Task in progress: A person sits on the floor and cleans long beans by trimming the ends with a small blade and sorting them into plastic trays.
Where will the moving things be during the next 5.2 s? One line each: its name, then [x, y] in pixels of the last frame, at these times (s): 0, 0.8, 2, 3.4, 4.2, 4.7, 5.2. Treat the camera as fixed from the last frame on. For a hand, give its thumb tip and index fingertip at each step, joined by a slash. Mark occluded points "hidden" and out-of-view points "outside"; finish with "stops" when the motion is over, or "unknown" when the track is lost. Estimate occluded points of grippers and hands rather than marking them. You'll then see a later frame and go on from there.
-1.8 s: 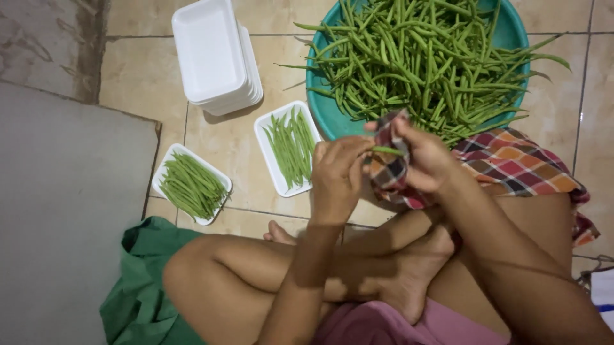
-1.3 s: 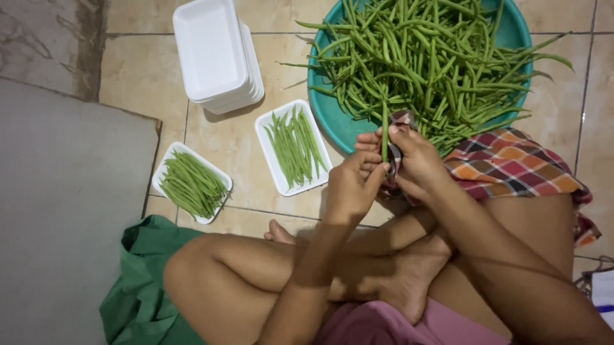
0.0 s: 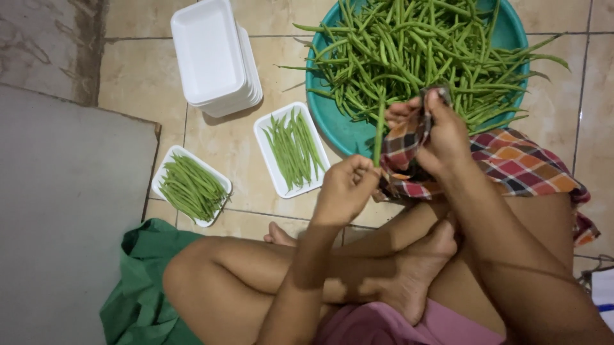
plaid cloth: [489, 165] [483, 167] [486, 166] [480, 173] [470, 178] stops
green bean: [380, 129] [383, 146] [393, 156] [359, 155] hidden hidden hidden
left hand: [374, 174]/[378, 174] [373, 166]/[381, 176] [385, 172]/[387, 182] [352, 144]/[349, 140] [273, 143]/[271, 139] [287, 141]/[289, 143] [340, 131]/[339, 121]
right hand: [439, 89]/[419, 102] [389, 126]/[378, 142] [406, 122]/[388, 129] [368, 159]/[374, 182] [372, 153]/[379, 175] [376, 149]/[378, 172] [352, 170]/[367, 194]

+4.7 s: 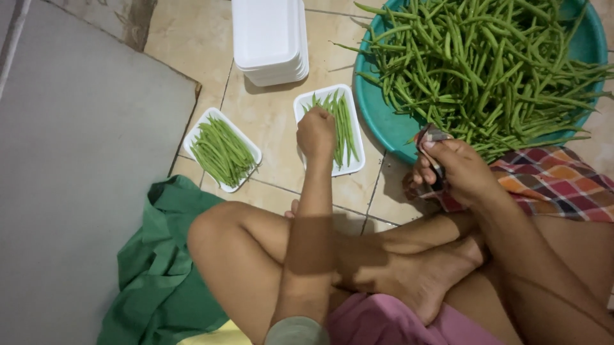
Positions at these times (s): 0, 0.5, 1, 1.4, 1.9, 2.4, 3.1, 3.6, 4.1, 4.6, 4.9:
plaid cloth: [528, 182] [532, 181] [537, 174] [541, 173] [545, 169] [565, 175] [546, 169] [551, 171] [549, 169] [558, 171] [560, 169]
green bean: hidden hidden hidden hidden [453, 138] [478, 127] [450, 119] [463, 138] [444, 104] [475, 139] [457, 112]
left hand: [328, 118]/[330, 121] [387, 115]/[388, 105] [412, 120]/[408, 125] [424, 142]/[423, 142] [448, 166]/[439, 167] [432, 163]/[435, 165] [425, 153]/[430, 163] [439, 160]/[440, 175] [422, 149]/[428, 155] [442, 170]/[441, 178] [432, 153]/[437, 162]
right hand: [426, 139]/[423, 163] [399, 156]/[410, 183] [442, 113]/[427, 129] [437, 119]/[424, 137] [472, 101]/[455, 116] [551, 79]/[530, 90] [452, 111]/[435, 127] [497, 89]/[484, 111] [498, 100]/[463, 103] [517, 92]/[504, 102] [535, 90]/[503, 88]

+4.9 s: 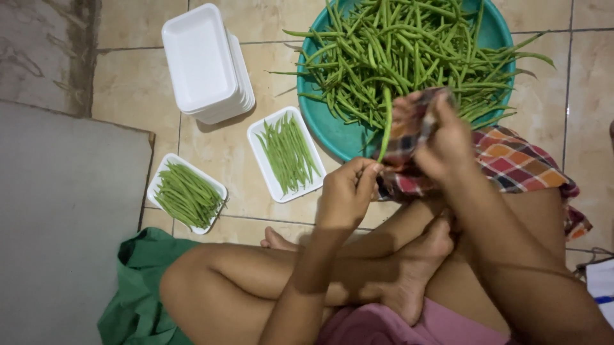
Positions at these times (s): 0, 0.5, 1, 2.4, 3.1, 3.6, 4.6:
plaid cloth: [489, 159] [474, 162] [472, 169] [468, 172] [474, 168] [465, 171] [468, 168]
green bean: [387, 125] [374, 155] [350, 150] hidden hidden hidden hidden
left hand: [373, 167]/[381, 173] [359, 151]/[357, 139] [333, 140]/[332, 139] [262, 142]/[261, 135] [346, 121]/[347, 113] [375, 134]/[370, 124] [382, 173]/[379, 172]
right hand: [452, 92]/[425, 94] [371, 138]/[368, 163] [364, 159]/[365, 181] [371, 162]/[378, 185] [369, 176]/[361, 193] [410, 119]/[391, 122] [382, 127]/[370, 143]

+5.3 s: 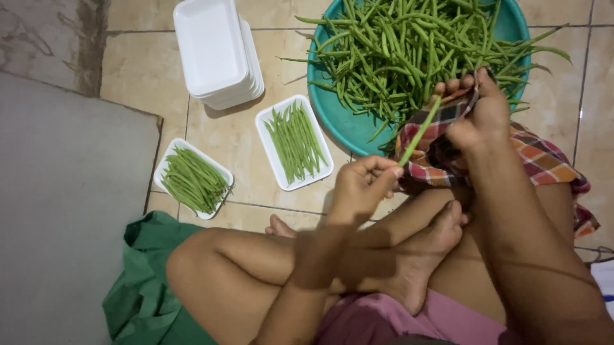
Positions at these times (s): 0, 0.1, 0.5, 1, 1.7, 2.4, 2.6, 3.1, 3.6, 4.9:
plaid cloth: [523, 158] [512, 157] [489, 157] [491, 158] [510, 156] [493, 155] [519, 156] [494, 157] [491, 162] [475, 169]
green bean: [420, 132] [413, 129] [385, 121] [394, 109] [424, 134] [409, 138] [424, 129] [402, 132] [361, 146] hidden
left hand: [398, 175]/[400, 172] [389, 165]/[390, 157] [366, 143]/[370, 139] [370, 147]/[376, 144] [392, 167]/[399, 166] [387, 159]/[394, 160] [387, 163]/[393, 163] [384, 163]/[386, 164] [350, 138]/[350, 135] [298, 131]/[295, 132]
right hand: [486, 66]/[474, 83] [480, 76]/[454, 85] [422, 115]/[386, 117] [401, 102]/[367, 132] [472, 80]/[460, 94] [431, 99]/[422, 111] [490, 74]/[474, 81] [410, 113]/[390, 118] [372, 151]/[383, 170] [381, 157]/[382, 174]

